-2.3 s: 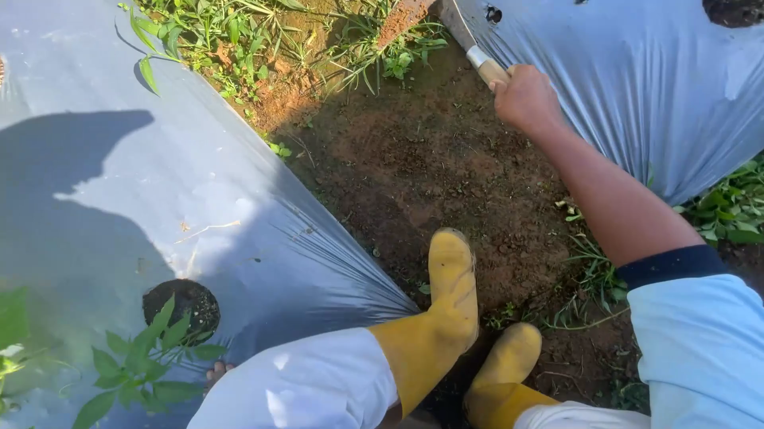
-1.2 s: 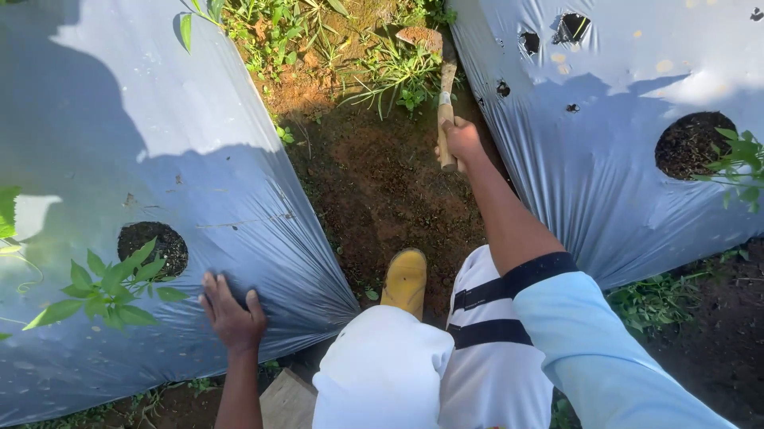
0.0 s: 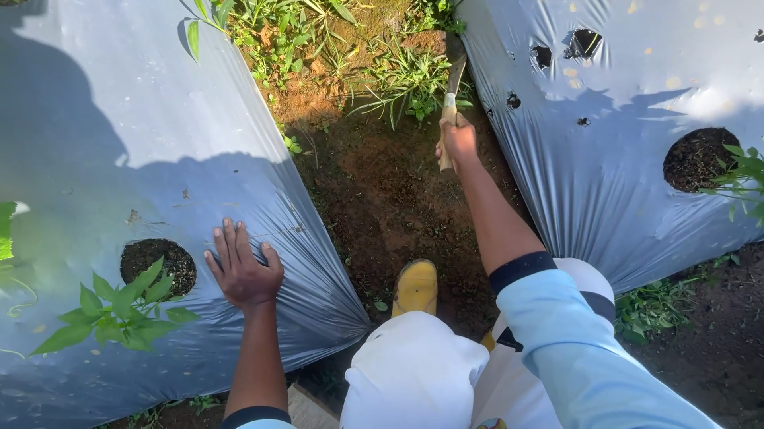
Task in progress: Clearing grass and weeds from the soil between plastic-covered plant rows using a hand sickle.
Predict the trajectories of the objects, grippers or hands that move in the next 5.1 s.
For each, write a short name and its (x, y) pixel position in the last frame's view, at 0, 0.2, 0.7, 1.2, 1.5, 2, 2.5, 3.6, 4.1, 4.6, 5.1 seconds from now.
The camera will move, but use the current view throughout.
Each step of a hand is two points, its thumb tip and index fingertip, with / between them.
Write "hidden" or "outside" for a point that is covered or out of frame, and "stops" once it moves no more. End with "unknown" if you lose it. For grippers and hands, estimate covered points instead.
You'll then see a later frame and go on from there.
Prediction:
hand sickle with wooden handle: (450, 99) (436, 120) (441, 126) (446, 118) (445, 124) (436, 144) (434, 141) (413, 114) (438, 134) (455, 151) (448, 165)
clump of narrow-bladed grass: (408, 81) (406, 84) (409, 86) (408, 85) (407, 84) (407, 88) (407, 96) (401, 98) (404, 100) (407, 103) (411, 107)
right hand: (443, 122)/(455, 120) (432, 141)/(445, 137) (438, 145)/(450, 142) (438, 141)/(451, 137) (439, 149)/(453, 145) (430, 167)/(444, 163) (428, 162)/(442, 157) (408, 142)/(423, 135) (435, 155)/(449, 149) (453, 173)/(464, 168) (440, 191)/(451, 187)

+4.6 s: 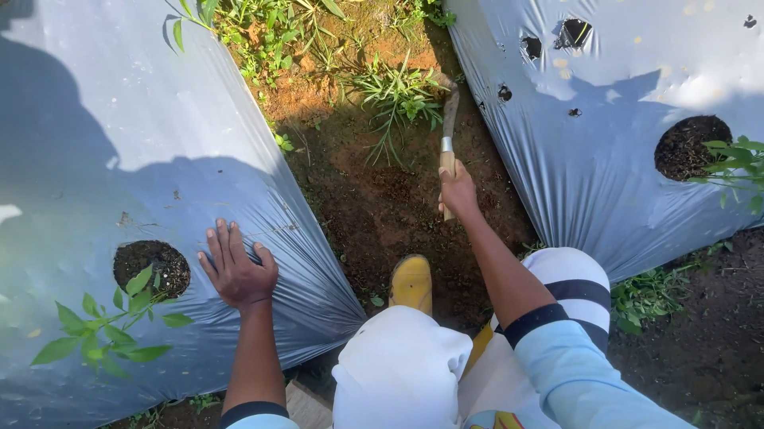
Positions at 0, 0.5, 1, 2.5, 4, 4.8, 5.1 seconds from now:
hand sickle with wooden handle: (446, 143) (440, 158) (435, 152) (417, 121) (395, 148) (375, 110) (382, 112)
clump of narrow-bladed grass: (398, 95) (402, 100) (404, 90) (387, 87) (365, 119) (345, 142) (345, 142)
right hand: (445, 166)/(457, 160) (433, 184)/(444, 180) (409, 154)/(422, 165) (409, 148)/(422, 144) (402, 177)/(412, 167) (375, 139)/(390, 134) (378, 140)/(392, 134)

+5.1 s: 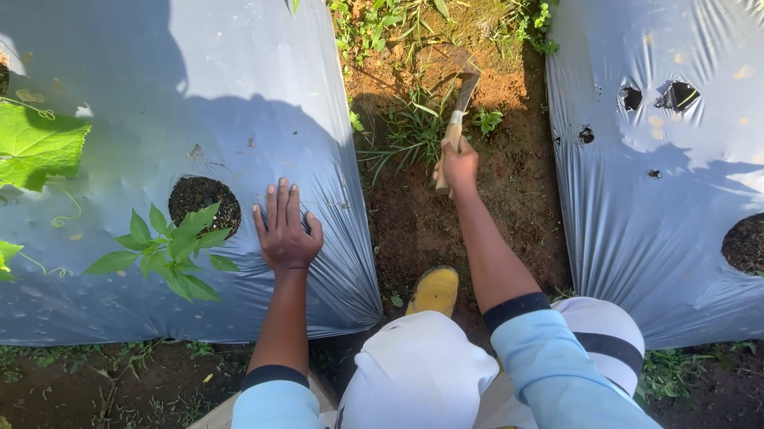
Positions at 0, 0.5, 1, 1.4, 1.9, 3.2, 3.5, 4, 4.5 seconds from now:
hand sickle with wooden handle: (457, 117) (465, 84) (484, 81) (462, 80) (460, 59) (435, 78) (423, 81) (405, 70) (418, 80)
right hand: (446, 142)/(458, 140) (450, 111)/(461, 111) (469, 103)/(477, 105) (451, 106)/(459, 104) (440, 85)/(457, 80) (431, 104)/(443, 97) (420, 105)/(434, 97) (405, 96)/(416, 86) (420, 108)/(432, 98)

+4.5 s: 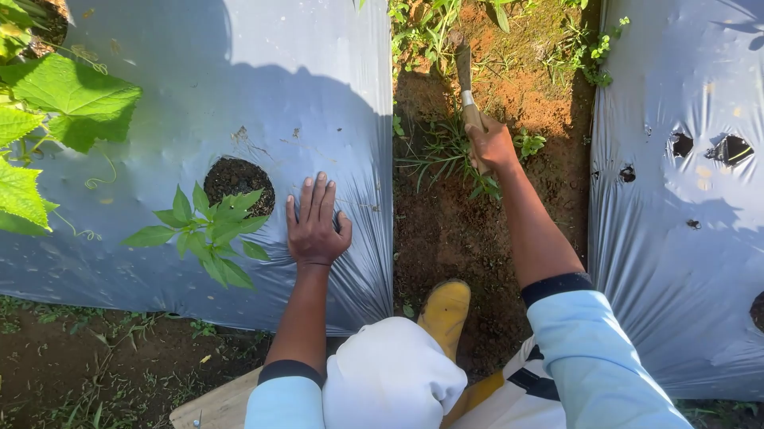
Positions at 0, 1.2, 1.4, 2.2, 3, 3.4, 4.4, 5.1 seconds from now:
hand sickle with wooden handle: (467, 98) (471, 117) (477, 116) (509, 173) (519, 170) (475, 163) (469, 172) (475, 156)
broad-leaved weed with long stem: (439, 29) (443, 51) (449, 53) (458, 128) (444, 135) (437, 144) stops
right hand: (466, 126)/(477, 117) (472, 144)/(481, 132) (479, 143)/(489, 133) (513, 211)/(524, 183) (532, 202)/(536, 184) (494, 188)/(495, 170) (485, 203)/(488, 191) (481, 189)/(486, 176)

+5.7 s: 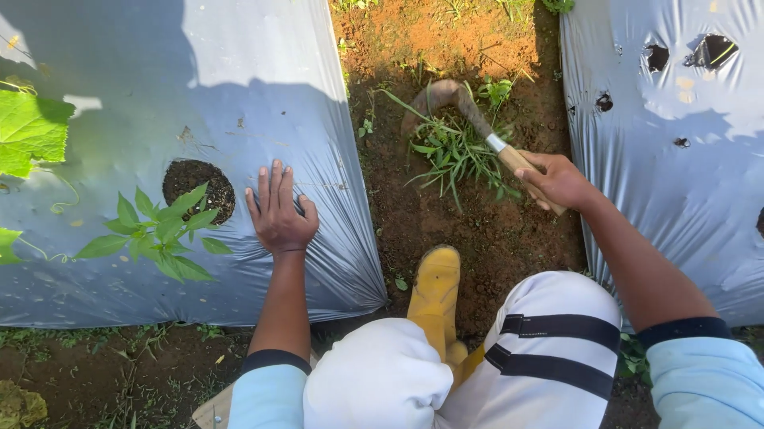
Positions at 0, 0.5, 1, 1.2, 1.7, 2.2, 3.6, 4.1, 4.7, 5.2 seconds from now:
hand sickle with wooden handle: (494, 143) (488, 132) (436, 112) (467, 138) (488, 163) (447, 108) (529, 133) (535, 147) (531, 175) (547, 219)
clump of narrow-bladed grass: (457, 150) (453, 150) (453, 150) (453, 150) (465, 156) (488, 178) (488, 178) (488, 178) (488, 178) (525, 207)
broad-leaved weed with long stem: (434, 131) (429, 131) (429, 131) (429, 131) (438, 148) hidden hidden hidden hidden hidden
right hand: (518, 169)/(519, 153) (506, 163)/(508, 145) (458, 137)/(460, 120) (486, 161)/(487, 143) (515, 182)/(510, 165) (464, 138)/(468, 122) (535, 164)/(542, 155) (545, 181)/(550, 169) (548, 210)/(549, 193) (569, 243)/(565, 226)

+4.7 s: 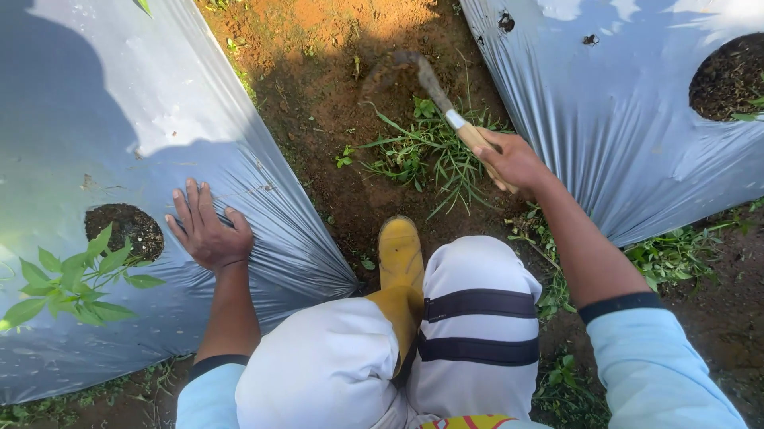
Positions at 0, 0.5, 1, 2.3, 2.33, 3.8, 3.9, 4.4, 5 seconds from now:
hand sickle with wooden handle: (454, 119) (481, 160) (447, 172) (509, 150) (505, 152) (581, 285) (568, 262) (556, 283) (473, 120)
clump of narrow-bladed grass: (436, 153) (457, 154) (469, 143) (499, 189) (499, 190) (556, 263) (560, 261) (557, 266) (557, 266)
left hand: (227, 212)/(205, 184) (230, 213)/(205, 187) (228, 211)/(204, 185) (227, 211)/(205, 185) (227, 211)/(205, 185) (225, 213)/(205, 187) (224, 212)/(204, 187) (251, 221)/(207, 192) (239, 199)/(204, 172)
right hand: (478, 150)/(479, 132) (507, 178)/(503, 162) (475, 193)/(470, 176) (522, 191)/(530, 177) (522, 192)/(529, 178) (599, 329)/(604, 306) (583, 308)/(587, 285) (584, 320)/(581, 304) (489, 164)/(493, 156)

